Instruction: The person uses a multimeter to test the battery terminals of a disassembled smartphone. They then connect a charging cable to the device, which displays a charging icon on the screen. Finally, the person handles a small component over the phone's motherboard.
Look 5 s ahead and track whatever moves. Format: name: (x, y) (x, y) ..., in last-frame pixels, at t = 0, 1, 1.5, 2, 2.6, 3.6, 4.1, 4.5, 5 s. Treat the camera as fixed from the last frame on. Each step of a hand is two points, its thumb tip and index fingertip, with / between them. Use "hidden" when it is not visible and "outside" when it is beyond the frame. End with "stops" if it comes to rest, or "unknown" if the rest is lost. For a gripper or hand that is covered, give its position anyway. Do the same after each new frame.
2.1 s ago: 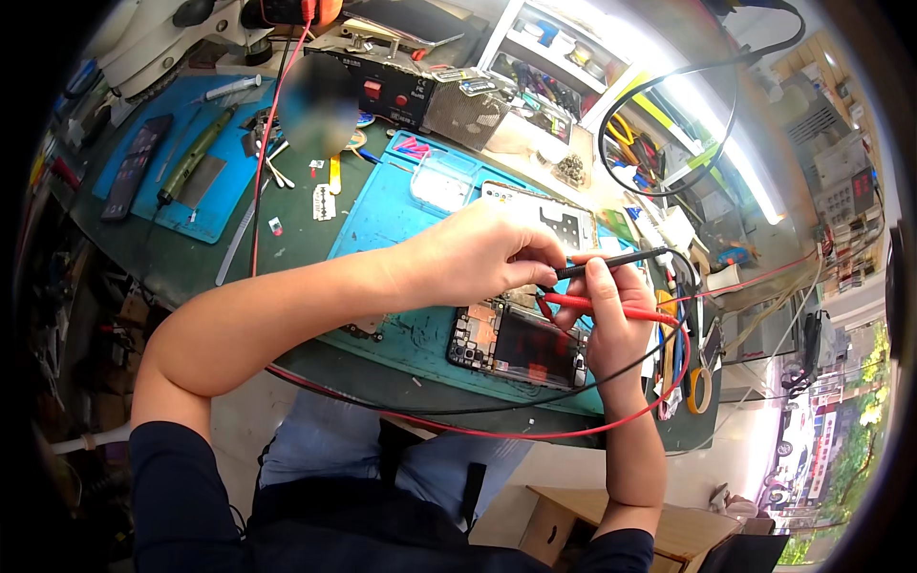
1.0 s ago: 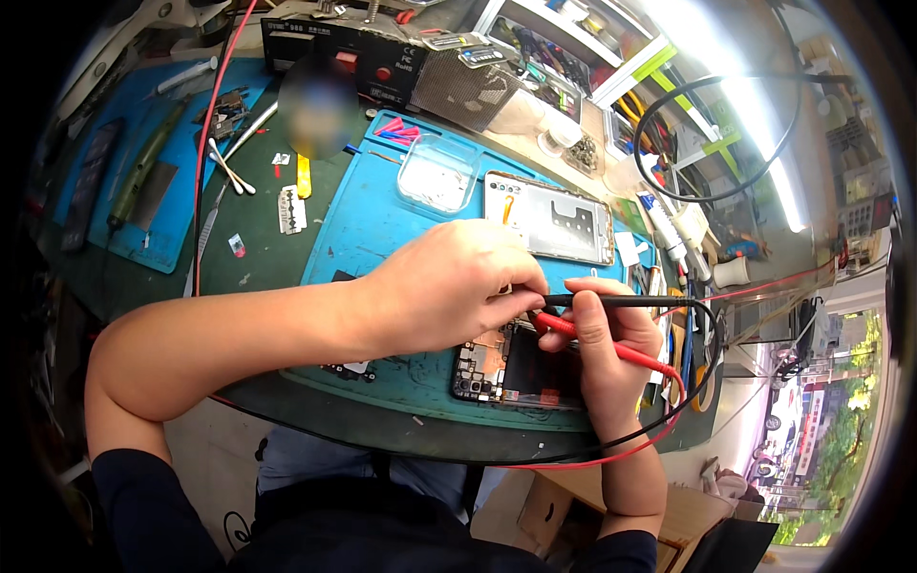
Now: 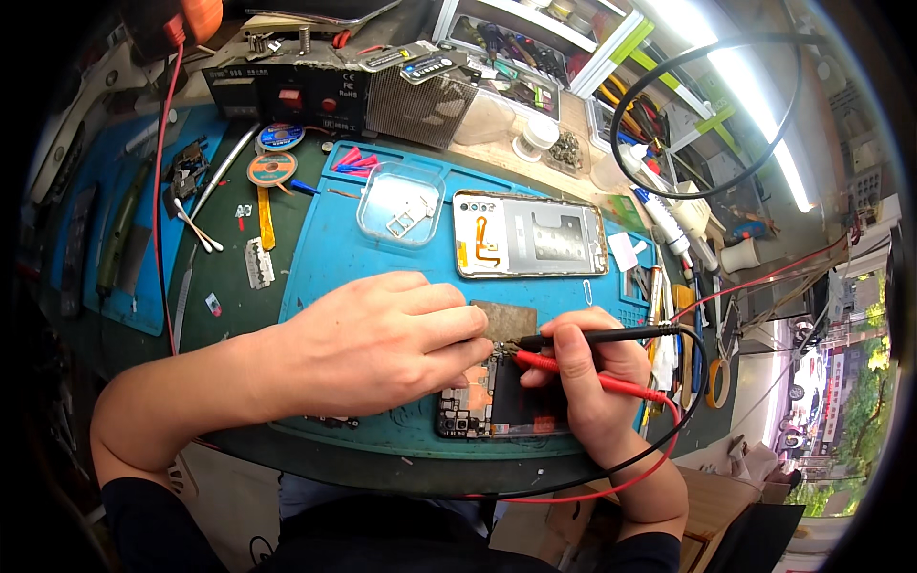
red and black test probes: (573, 354) (571, 355) (569, 354) (569, 351) (567, 344) (579, 333) stops
right hand: (556, 331)/(544, 337) (557, 333)/(544, 338) (554, 330)/(542, 336) (554, 328)/(542, 334) (540, 323)/(528, 329) (552, 310)/(539, 315) unknown

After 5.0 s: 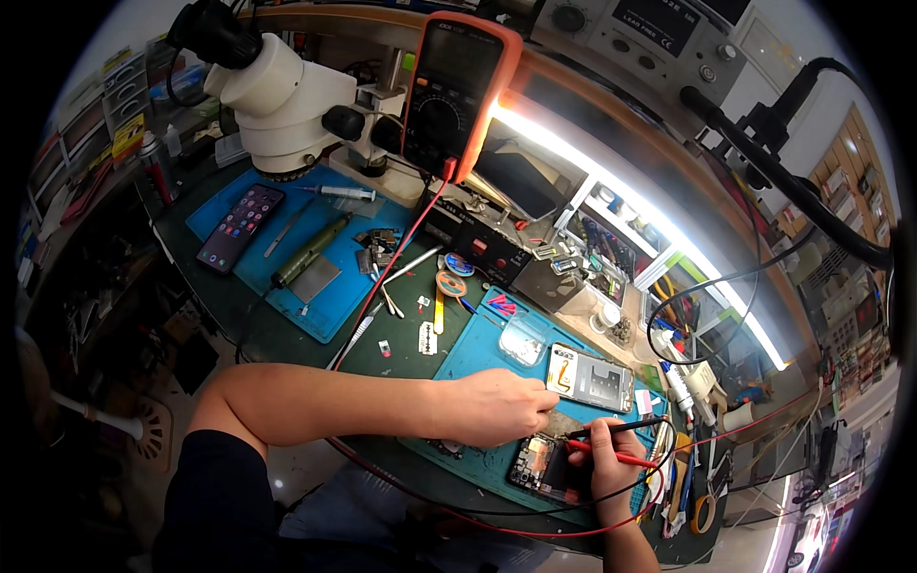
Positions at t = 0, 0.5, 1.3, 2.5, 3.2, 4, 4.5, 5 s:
left hand: (518, 427)/(526, 421) (519, 428)/(523, 424) (518, 428)/(521, 424) (517, 428)/(525, 423) (512, 428)/(530, 420) (499, 424)/(533, 428) (487, 421)/(532, 431) (494, 429)/(532, 433)

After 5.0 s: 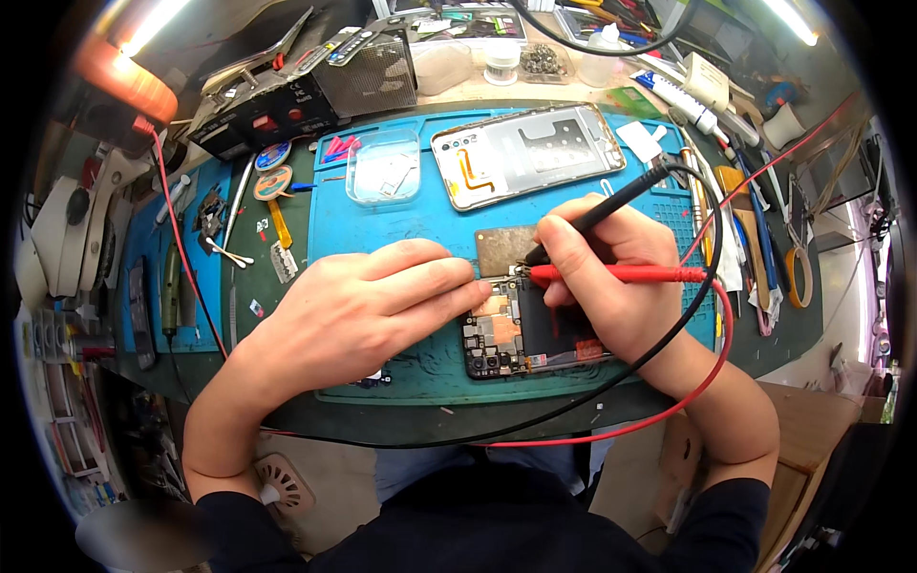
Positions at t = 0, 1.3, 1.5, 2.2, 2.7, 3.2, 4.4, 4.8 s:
red and black test probes: (587, 251) (589, 252) (589, 252) (612, 252) (622, 254) (628, 253) (623, 246) (605, 244)
left hand: (419, 314)/(476, 287) (417, 317)/(469, 287) (418, 318)/(468, 287) (396, 285)/(402, 268) (401, 306)/(389, 306) (400, 305)/(387, 308) (416, 281)/(420, 272) (391, 279)/(416, 260)
right hand: (550, 227)/(545, 238) (547, 229)/(543, 237) (547, 228)/(543, 237) (585, 223)/(574, 236) (598, 218)/(589, 238) (599, 221)/(592, 240) (585, 223)/(578, 235) (559, 230)/(555, 236)

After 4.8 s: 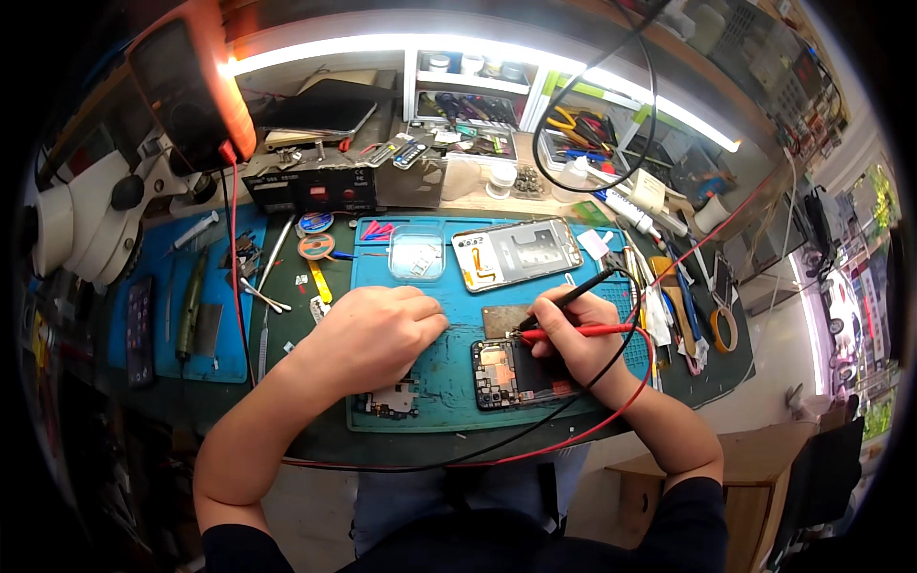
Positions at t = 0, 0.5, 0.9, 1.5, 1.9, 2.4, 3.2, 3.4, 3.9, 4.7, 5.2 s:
red and black test probes: (569, 315) (586, 377) (543, 383) (569, 388) (583, 421) (585, 442) (611, 441) stops
disassembled black smartphone: (526, 372) (526, 372) (526, 372) (526, 372) (526, 372) (526, 372) (535, 364) (545, 334) (500, 288) (510, 300) (513, 302)
left hand: (415, 337)/(434, 324) (502, 361)/(521, 287) (562, 378)/(569, 354) (563, 416)/(568, 391) (577, 445)/(580, 422) (582, 466)/(583, 444) (496, 504)/(504, 480) (496, 440)/(496, 400) (484, 273)/(487, 248) (490, 310)/(495, 271) (487, 317)/(487, 279)
right hand: (539, 306)/(534, 311) (562, 352)/(563, 327) (583, 388)/(585, 355) (601, 393)/(593, 364) (619, 413)/(612, 401) (604, 453)/(604, 435) (555, 389)/(558, 325) (557, 330)/(547, 310) (567, 226)/(530, 224) (545, 281)/(533, 247) (535, 292)/(532, 259)

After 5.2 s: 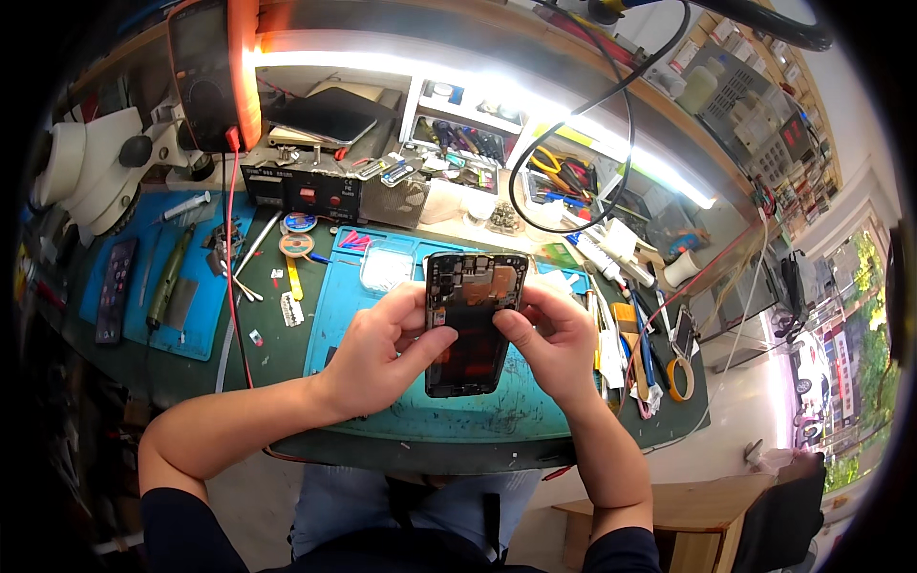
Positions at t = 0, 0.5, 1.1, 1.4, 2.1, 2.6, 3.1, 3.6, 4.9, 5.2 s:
disassembled black smartphone: (471, 324) (473, 324) (473, 326) (474, 325) (469, 325) (473, 330) (453, 318) (470, 316) (470, 331) (463, 322)
white multi-head charging cable: (738, 341) (738, 341) (738, 341) (738, 341) (738, 341) (738, 341) (738, 341) (738, 341) (738, 341) (635, 434)
left hand: (446, 336)/(451, 301) (446, 343)/(452, 306) (447, 345)/(453, 308) (447, 344)/(451, 306) (445, 338)/(449, 300) (444, 341)/(449, 304) (394, 259)/(473, 307) (428, 349)/(453, 315) (434, 355)/(447, 325) (432, 362)/(442, 312)
right hand: (494, 319)/(496, 288) (499, 319)/(500, 291) (502, 320)/(501, 296) (502, 317)/(500, 298) (503, 308)/(493, 290) (499, 314)/(486, 301) (490, 286)/(471, 285) (727, 337)/(746, 323) (774, 283)/(773, 271) (599, 454)/(576, 453)

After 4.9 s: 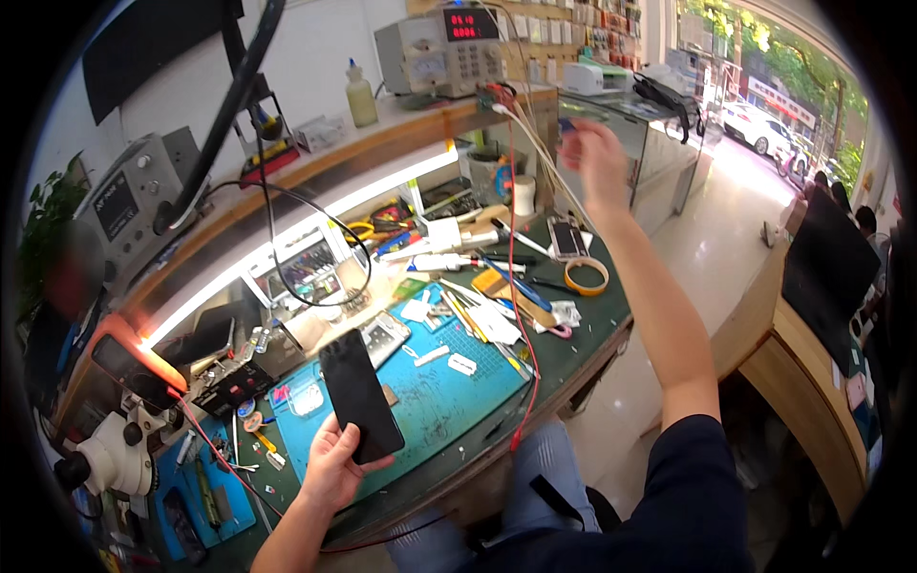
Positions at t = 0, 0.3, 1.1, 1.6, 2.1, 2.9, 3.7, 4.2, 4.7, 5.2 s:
disassembled black smartphone: (360, 397) (351, 394) (341, 371) (333, 379) (321, 382) (342, 391) (326, 383) (346, 387) (363, 392) (392, 404)
white multi-head charging cable: (570, 193) (626, 336) (641, 355) (576, 419) (466, 453) (450, 456) (465, 459) (475, 477) (463, 504) (459, 516)
left hand: (353, 426)/(358, 402) (356, 431)/(347, 396) (374, 408)/(363, 379) (364, 411)/(358, 384) (347, 408)/(344, 382) (343, 409)/(361, 393) (366, 417)/(350, 389) (382, 425)/(369, 397) (382, 430)/(374, 393) (401, 442)/(402, 408)
right hand: (579, 133)/(570, 125) (617, 375)/(597, 391) (722, 465)/(719, 463) (601, 422)/(593, 399) (414, 426)/(409, 423) (385, 428)/(384, 420) (394, 430)/(398, 431) (401, 435)/(405, 434) (423, 397)/(421, 411) (422, 410)/(425, 410)

